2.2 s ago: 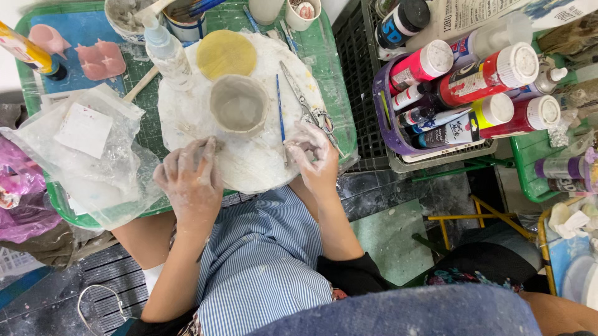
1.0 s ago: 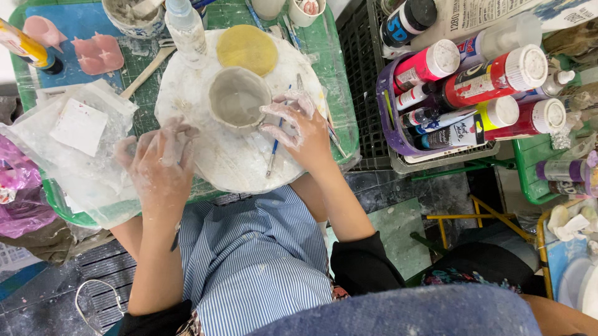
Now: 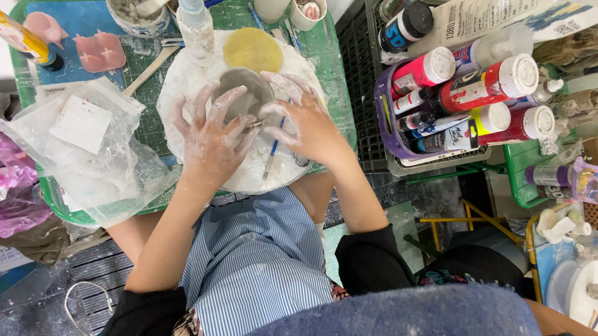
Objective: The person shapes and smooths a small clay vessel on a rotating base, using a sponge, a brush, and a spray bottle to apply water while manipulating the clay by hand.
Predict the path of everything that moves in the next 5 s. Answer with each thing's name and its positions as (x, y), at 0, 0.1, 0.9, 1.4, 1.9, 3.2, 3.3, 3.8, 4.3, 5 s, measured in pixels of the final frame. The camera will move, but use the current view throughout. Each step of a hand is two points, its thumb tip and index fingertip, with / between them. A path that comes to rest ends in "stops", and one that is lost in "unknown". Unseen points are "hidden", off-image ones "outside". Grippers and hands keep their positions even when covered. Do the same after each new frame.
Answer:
left hand: (253, 134)/(246, 125) (254, 135)/(246, 123) (247, 156)/(243, 146) (193, 141)/(184, 126) (213, 180)/(208, 173) (193, 145)/(187, 140) (191, 144)/(179, 145) (190, 145)/(180, 142) (223, 170)/(219, 158) (229, 166)/(229, 150)
right hand: (269, 134)/(264, 113) (271, 137)/(259, 104) (271, 156)/(272, 137) (237, 170)/(236, 156) (232, 176)/(229, 164) (265, 167)/(263, 157) (266, 167)/(262, 162) (267, 168)/(270, 152) (263, 169)/(267, 157) (268, 176)/(271, 165)

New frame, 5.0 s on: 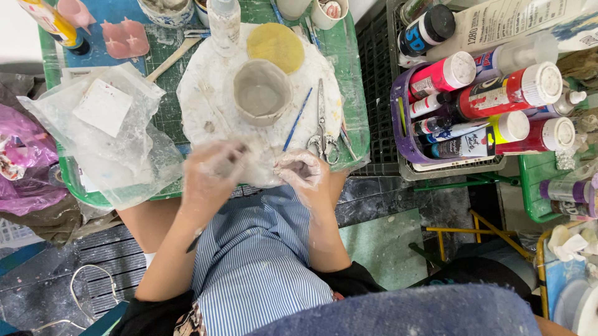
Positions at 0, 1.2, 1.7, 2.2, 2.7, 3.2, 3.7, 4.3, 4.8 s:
left hand: (242, 160)/(244, 143) (271, 174)/(275, 164) (265, 163)/(266, 149) (258, 136)/(258, 112) (272, 130)/(267, 118) (271, 128)/(269, 120) (269, 133)/(268, 112) (266, 129)/(264, 120) (264, 129)/(264, 123)
right hand: (280, 172)/(284, 162) (288, 168)/(292, 160) (284, 167)/(286, 154) (285, 133)/(289, 123) (281, 124)/(287, 115) (283, 124)/(287, 107) (283, 130)/(284, 104) (284, 125)/(281, 112) (284, 124)/(278, 112)

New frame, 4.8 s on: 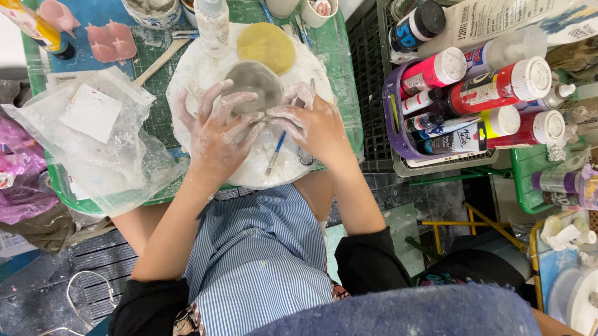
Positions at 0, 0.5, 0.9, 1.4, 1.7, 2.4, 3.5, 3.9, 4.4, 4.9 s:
left hand: (257, 128)/(257, 122) (260, 131)/(258, 124) (261, 134)/(260, 118) (259, 135)/(255, 114) (259, 130)/(258, 122) (260, 129)/(259, 118) (256, 131)/(255, 121) (247, 129)/(244, 121) (252, 129)/(251, 123) (246, 138)/(249, 111)
right hand: (277, 123)/(271, 110) (277, 126)/(273, 114) (279, 125)/(275, 113) (280, 132)/(278, 105) (275, 126)/(271, 113) (280, 123)/(271, 109) (284, 122)/(274, 104) (267, 127)/(265, 115) (267, 126)/(266, 115) (271, 135)/(268, 112)

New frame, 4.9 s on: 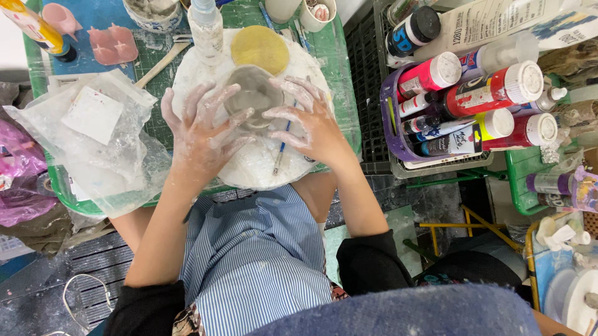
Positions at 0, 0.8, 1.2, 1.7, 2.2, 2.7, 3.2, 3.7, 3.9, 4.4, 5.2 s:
left hand: (246, 140)/(250, 113) (241, 131)/(241, 123) (226, 132)/(229, 106) (245, 146)/(205, 91) (265, 134)/(216, 74) (264, 139)/(214, 54) (261, 137)/(208, 50) (261, 133)/(212, 49) (261, 134)/(212, 50) (263, 140)/(212, 52) (264, 152)/(212, 53)
right hand: (272, 137)/(268, 114) (261, 133)/(260, 121) (255, 139)/(254, 117) (280, 138)/(297, 93) (281, 136)/(288, 110) (285, 120)/(285, 92) (279, 129)/(272, 110) (282, 130)/(267, 114) (281, 125)/(264, 114) (271, 123)/(259, 119) (269, 139)/(259, 119)

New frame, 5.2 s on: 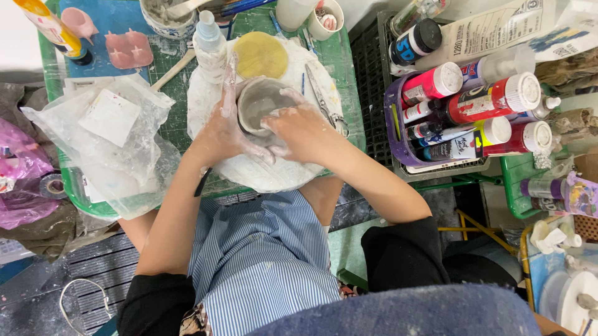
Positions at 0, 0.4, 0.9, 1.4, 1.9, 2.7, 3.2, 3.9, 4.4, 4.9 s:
left hand: (272, 158)/(226, 62) (272, 156)/(246, 70) (269, 159)/(236, 60) (269, 158)/(242, 59) (268, 158)/(241, 60) (275, 144)/(271, 88) (272, 142)/(268, 124) (267, 147)/(226, 89) (271, 148)/(223, 88) (218, 129)/(223, 112)
right hand: (277, 145)/(268, 125) (273, 146)/(274, 97) (288, 116)/(263, 112) (287, 119)/(282, 123) (293, 133)/(278, 121) (298, 125)/(284, 105) (295, 120)/(289, 112) (288, 110)/(291, 72) (297, 130)/(319, 95) (300, 106)/(308, 74)

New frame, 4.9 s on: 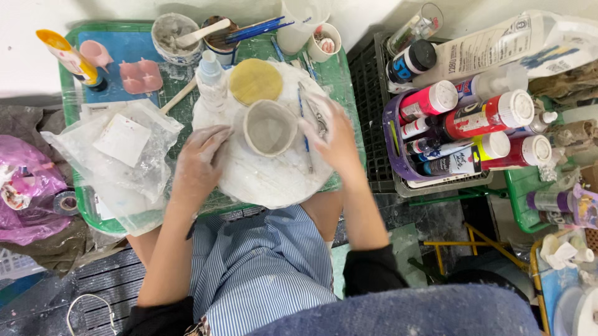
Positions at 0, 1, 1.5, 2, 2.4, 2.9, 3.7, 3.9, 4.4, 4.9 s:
clear spray bottle with blue top: (211, 83) (211, 83) (211, 83) (211, 83) (211, 83) (211, 83) (211, 83) (211, 83) (203, 88) (172, 87)
left hand: (225, 147)/(230, 132) (242, 157)/(236, 136) (283, 163)/(243, 101) (283, 161)/(239, 100) (271, 171)/(239, 123) (219, 159)/(216, 140) (284, 206)/(262, 170) (273, 202)/(253, 166) (221, 108)/(171, 58) (182, 95)/(151, 43)
right hand: (301, 125)/(308, 96) (273, 114)/(260, 78) (290, 122)/(295, 106) (309, 128)/(307, 95) (308, 160)/(314, 139) (301, 173)/(309, 159) (277, 209)/(278, 193) (274, 203)/(275, 190) (274, 186)/(275, 173) (237, 187)/(216, 172)

